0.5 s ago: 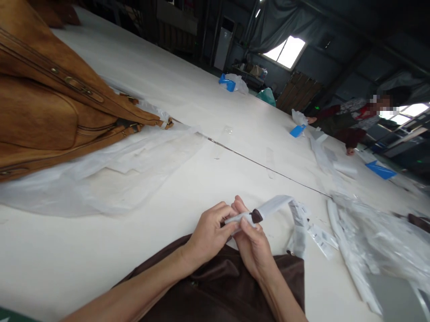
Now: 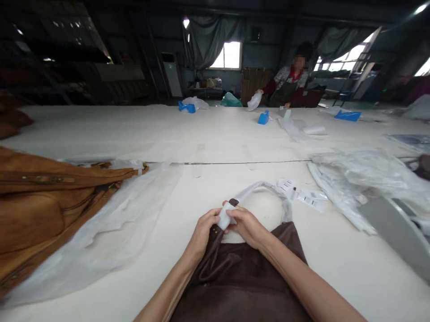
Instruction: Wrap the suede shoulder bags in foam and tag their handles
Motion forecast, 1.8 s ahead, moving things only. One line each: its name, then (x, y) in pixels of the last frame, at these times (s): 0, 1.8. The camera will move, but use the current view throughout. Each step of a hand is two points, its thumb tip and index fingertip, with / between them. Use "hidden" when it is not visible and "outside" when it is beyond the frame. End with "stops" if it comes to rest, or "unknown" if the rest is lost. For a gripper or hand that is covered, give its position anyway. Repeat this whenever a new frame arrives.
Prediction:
dark brown suede shoulder bag: (239, 284) (248, 230)
left hand: (223, 215)/(227, 214) (230, 245)/(236, 222)
right hand: (226, 212)/(221, 208) (297, 221)/(292, 201)

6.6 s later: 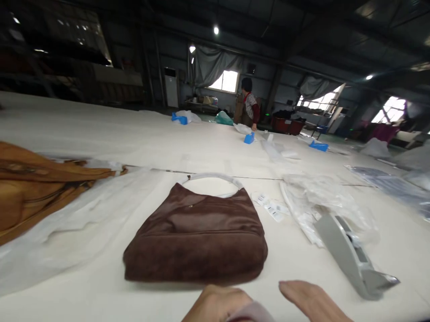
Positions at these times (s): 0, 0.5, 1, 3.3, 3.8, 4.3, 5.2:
dark brown suede shoulder bag: (200, 234) (206, 234) (186, 229) (207, 242) (202, 238) (203, 252) (214, 227)
long white wrapping strip: hidden hidden outside (211, 186) (206, 182) outside outside

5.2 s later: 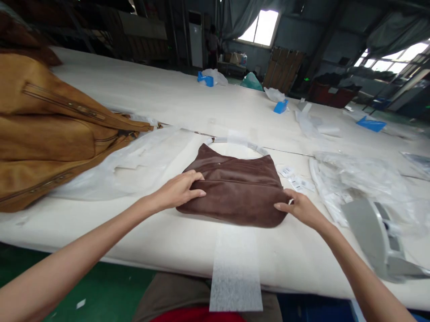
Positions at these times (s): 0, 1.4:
left hand: (203, 188)/(199, 184) (195, 192)/(198, 199)
right hand: (280, 204)/(283, 202) (278, 212)/(264, 207)

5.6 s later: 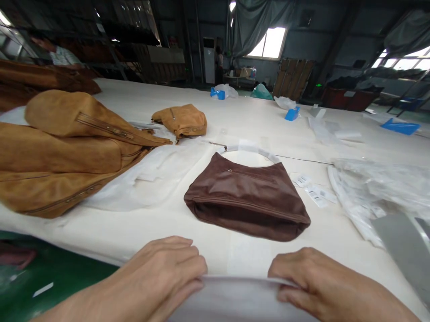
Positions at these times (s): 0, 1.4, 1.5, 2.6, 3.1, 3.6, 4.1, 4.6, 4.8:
dark brown suede shoulder bag: (247, 195) (244, 179) (244, 179) (239, 194) (238, 191) (233, 187) (237, 192) (242, 199) (243, 197)
long white wrapping strip: (247, 255) (247, 255) (247, 255) (247, 255) (247, 255) (241, 133) (242, 169) (248, 185) (248, 190)
white foam sheet: (239, 300) (244, 216) (244, 217) (249, 234) stops
left hand: (198, 279)/(193, 291) (215, 197)/(223, 198) (216, 196)/(222, 197) (243, 223)/(256, 205) (242, 225)/(255, 206) (242, 211)/(253, 207) (241, 223)/(254, 205) (237, 210)/(244, 195) (241, 211)/(250, 204)
right hand: (281, 290)/(283, 299) (292, 216)/(289, 195) (292, 209)/(288, 195) (281, 233)/(261, 218) (265, 168)/(263, 166) (250, 140)/(250, 144) (257, 186)/(248, 178) (251, 204)/(243, 195) (264, 227)/(252, 216)

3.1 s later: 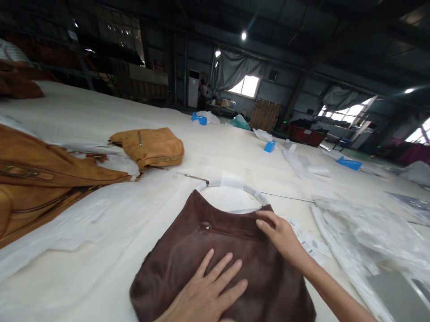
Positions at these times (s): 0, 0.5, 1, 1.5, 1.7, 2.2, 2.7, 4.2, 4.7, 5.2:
dark brown suede shoulder bag: (225, 268) (217, 257) (225, 271) (233, 290) (236, 292) (234, 290) (236, 270) (227, 271) (238, 272) (233, 274)
long white wrapping strip: (231, 186) (235, 188) (234, 239) (239, 254) (241, 262) outside outside (240, 245) outside outside
left hand: outside/(248, 286) (230, 296)/(245, 286) outside/(248, 287) (223, 305)/(234, 274) (230, 305)/(242, 285) (234, 314)/(245, 279) outside/(242, 276) (215, 306)/(243, 278) (223, 311)/(247, 281) outside/(243, 283)
right hand: (258, 222)/(254, 215) (236, 179)/(236, 182) (252, 255)/(238, 241) (243, 283)/(231, 266) outside/(248, 319) outside outside outside outside (252, 317)/(255, 301)

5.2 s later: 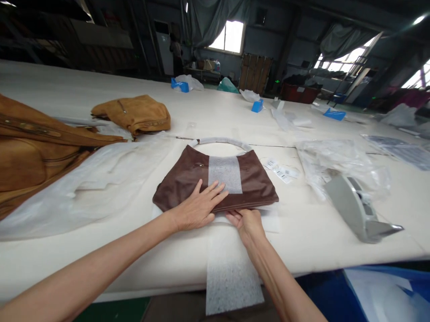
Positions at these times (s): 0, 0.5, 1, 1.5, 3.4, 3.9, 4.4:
long white wrapping strip: (232, 268) (231, 266) (210, 270) (224, 188) hidden hidden (226, 187)
piece of clear tape: hidden hidden hidden hidden (387, 212) (397, 240) (278, 234)
left hand: (207, 211)/(227, 193) (212, 214)/(229, 193) (217, 218)/(226, 200) (214, 198)/(221, 200) unknown
right hand: (232, 204)/(235, 198) (269, 299)/(241, 270) (230, 292)/(214, 282) (225, 174)/(238, 180) (382, 200)/(384, 209) (400, 238)/(404, 249) (269, 225)/(277, 239)

